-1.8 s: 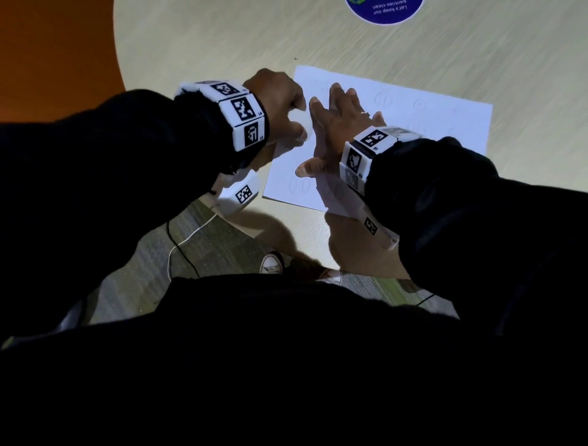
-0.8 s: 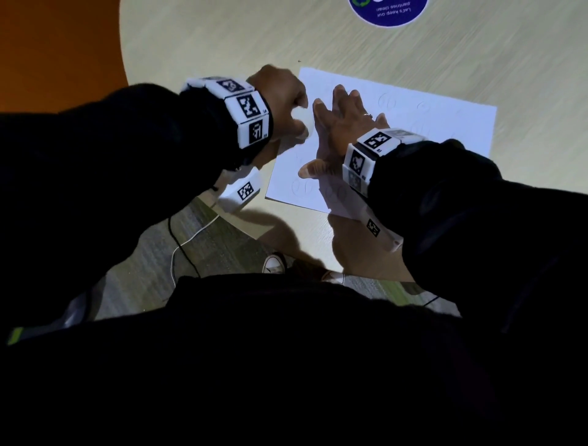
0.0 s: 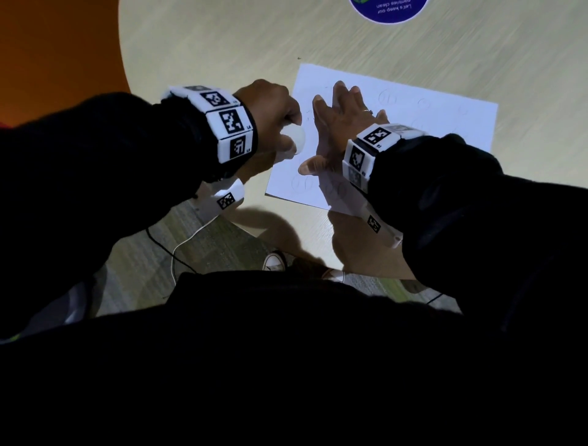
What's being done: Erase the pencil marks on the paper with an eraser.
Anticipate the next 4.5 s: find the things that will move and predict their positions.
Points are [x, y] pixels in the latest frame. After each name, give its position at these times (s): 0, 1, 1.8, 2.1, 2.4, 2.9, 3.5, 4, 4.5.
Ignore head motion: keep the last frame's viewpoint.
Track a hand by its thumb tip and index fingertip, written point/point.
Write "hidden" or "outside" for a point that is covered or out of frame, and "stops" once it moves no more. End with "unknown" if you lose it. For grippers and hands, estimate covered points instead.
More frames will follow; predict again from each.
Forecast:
white oval eraser: [292, 139] [308, 118] [322, 133] [344, 125] [342, 126] [343, 94] [331, 122] [339, 96] [342, 102]
left hand: [294, 141]/[294, 115] [300, 114]/[304, 26] [300, 164]/[304, 96] [302, 165]/[307, 89] [311, 168]/[311, 86] [311, 168]/[313, 83] [313, 170]/[314, 84] [315, 170]/[313, 83] [318, 168]/[313, 85]
right hand: [300, 170]/[319, 99] [324, 119]/[324, 99] [325, 134]/[325, 117] [340, 125]/[338, 113] [334, 118]/[342, 111] [335, 100]/[341, 90] [326, 122]/[328, 109] [331, 108]/[335, 95] [335, 108]/[340, 94]

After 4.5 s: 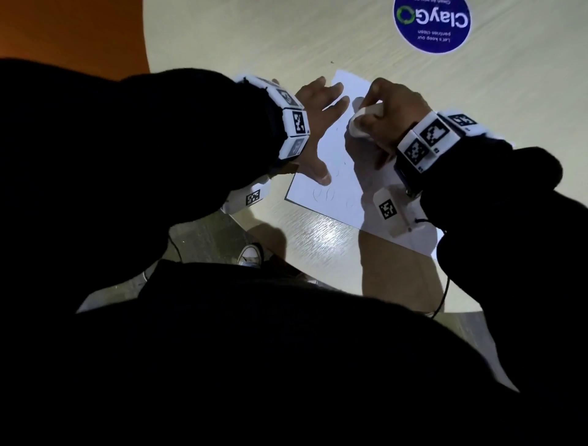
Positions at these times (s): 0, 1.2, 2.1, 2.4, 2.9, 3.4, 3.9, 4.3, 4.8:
white oval eraser: [366, 119] [365, 118] [365, 128] [369, 110] [364, 114] [352, 148] [351, 143] [370, 121] [354, 106]
left hand: [327, 177]/[339, 93] [330, 181]/[340, 94] [330, 182]/[338, 94] [333, 184]/[340, 95] [329, 179]/[339, 94] [330, 181]/[340, 95] [331, 181]/[339, 94] [319, 182]/[325, 96] [317, 182]/[326, 95]
right hand: [358, 123]/[365, 110] [360, 117]/[364, 108] [354, 138]/[357, 130] [366, 108]/[369, 98] [354, 123]/[355, 113] [348, 149]/[351, 138] [354, 136]/[356, 125] [359, 123]/[364, 114] [348, 97]/[353, 95]

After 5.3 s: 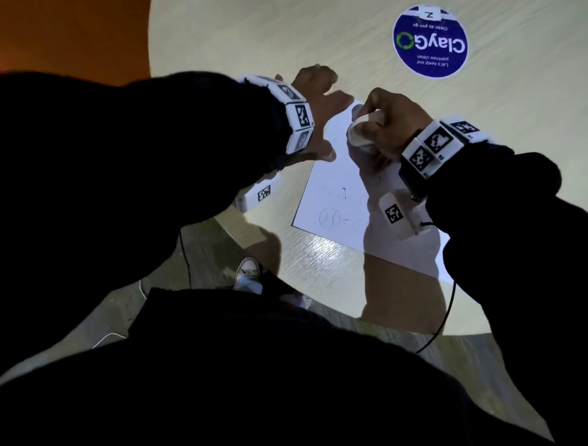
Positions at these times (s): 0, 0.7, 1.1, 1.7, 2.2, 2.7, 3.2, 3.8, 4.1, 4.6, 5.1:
white oval eraser: [365, 128] [366, 116] [357, 124] [355, 131] [380, 120] [359, 114] [362, 112] [360, 125] [361, 132] [379, 120] [362, 158]
left hand: [332, 159]/[344, 99] [330, 168]/[346, 96] [330, 166]/[345, 96] [331, 165]/[346, 94] [338, 171]/[347, 96] [342, 166]/[346, 94] [340, 163]/[348, 96] [343, 165]/[348, 95] [342, 171]/[347, 97] [328, 200]/[343, 119] [325, 201]/[340, 117]
right hand: [359, 129]/[363, 120] [361, 112]/[367, 105] [358, 117]/[364, 109] [356, 128]/[362, 119] [371, 118]/[377, 110] [354, 110]/[362, 100] [361, 109]/[366, 100] [364, 118]/[367, 109] [361, 132]/[367, 120] [376, 114]/[385, 107] [360, 156]/[364, 144]

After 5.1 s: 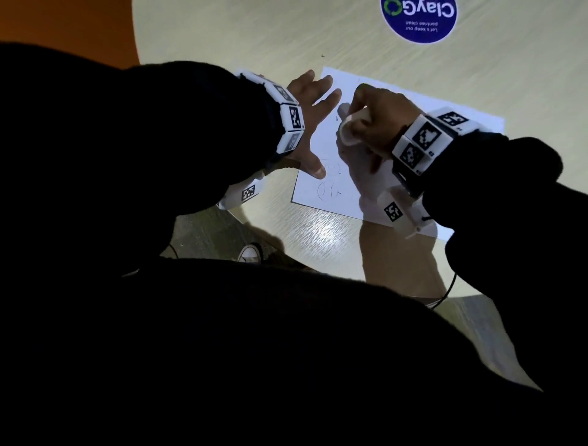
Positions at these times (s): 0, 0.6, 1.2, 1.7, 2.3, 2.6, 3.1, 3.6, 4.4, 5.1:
white oval eraser: [354, 126] [362, 125] [346, 148] [338, 161] [350, 140] [351, 135] [333, 166] [351, 141] [348, 152] [358, 138]
left hand: [319, 172]/[330, 87] [325, 173]/[336, 91] [318, 200]/[333, 110] [321, 201]/[334, 109] [325, 190]/[338, 110] stops
right hand: [352, 124]/[356, 112] [355, 125]/[364, 116] [348, 149]/[348, 135] [339, 152]/[338, 140] [346, 143]/[354, 128] [349, 133]/[359, 122] [341, 150]/[351, 138] [349, 147]/[364, 133] [348, 158]/[362, 144] [351, 147]/[364, 135]

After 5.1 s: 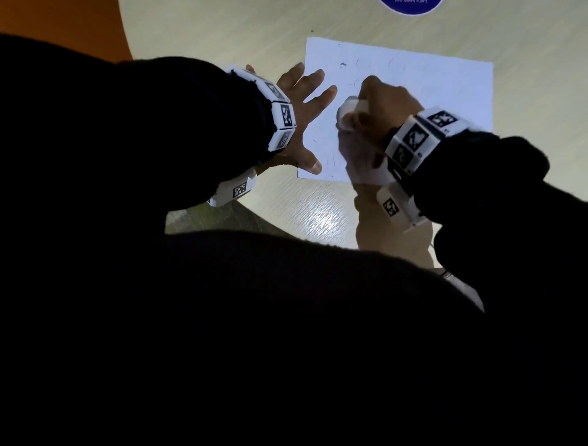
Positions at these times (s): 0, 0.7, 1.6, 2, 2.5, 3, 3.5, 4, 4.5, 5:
white oval eraser: [350, 112] [329, 145] [359, 143] [377, 144] [373, 154] [376, 148] [382, 144] [369, 160] [394, 141] [385, 160]
white paper sheet with pencil marks: [393, 116] [393, 116] [395, 108] [374, 86] stops
left hand: [320, 168]/[329, 86] [318, 166]/[328, 85] [326, 165]/[322, 91] [343, 158]/[347, 107] [352, 179]/[375, 105] [351, 178]/[374, 104] stops
right hand: [344, 121]/[356, 110] [336, 135]/[344, 123] [364, 140]/[360, 128] [378, 145]/[376, 132] [377, 150]/[377, 136] [375, 152]/[377, 138] [387, 142]/[387, 130] [377, 158]/[377, 143] [396, 141]/[394, 129] [390, 157]/[389, 143]

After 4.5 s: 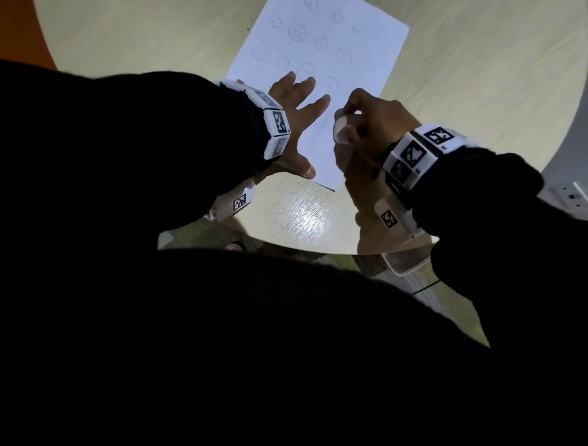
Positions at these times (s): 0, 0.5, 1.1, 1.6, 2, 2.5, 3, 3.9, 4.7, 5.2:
white oval eraser: [344, 129] [338, 149] [338, 144] [339, 143] [345, 147] [349, 135] [335, 158] [332, 149] [345, 127] [338, 143]
left hand: [314, 172]/[323, 93] [314, 172]/[322, 91] [322, 172]/[329, 98] [323, 172]/[331, 97] [322, 171]/[331, 94] [331, 175]/[341, 99] [326, 175]/[337, 100] stops
right hand: [345, 129]/[343, 117] [343, 145]/[341, 131] [341, 149]/[340, 137] [343, 142]/[342, 128] [348, 145]/[347, 131] [349, 139]/[348, 127] [340, 151]/[338, 137] [341, 143]/[338, 127] [343, 131]/[344, 115] [343, 139]/[341, 122]

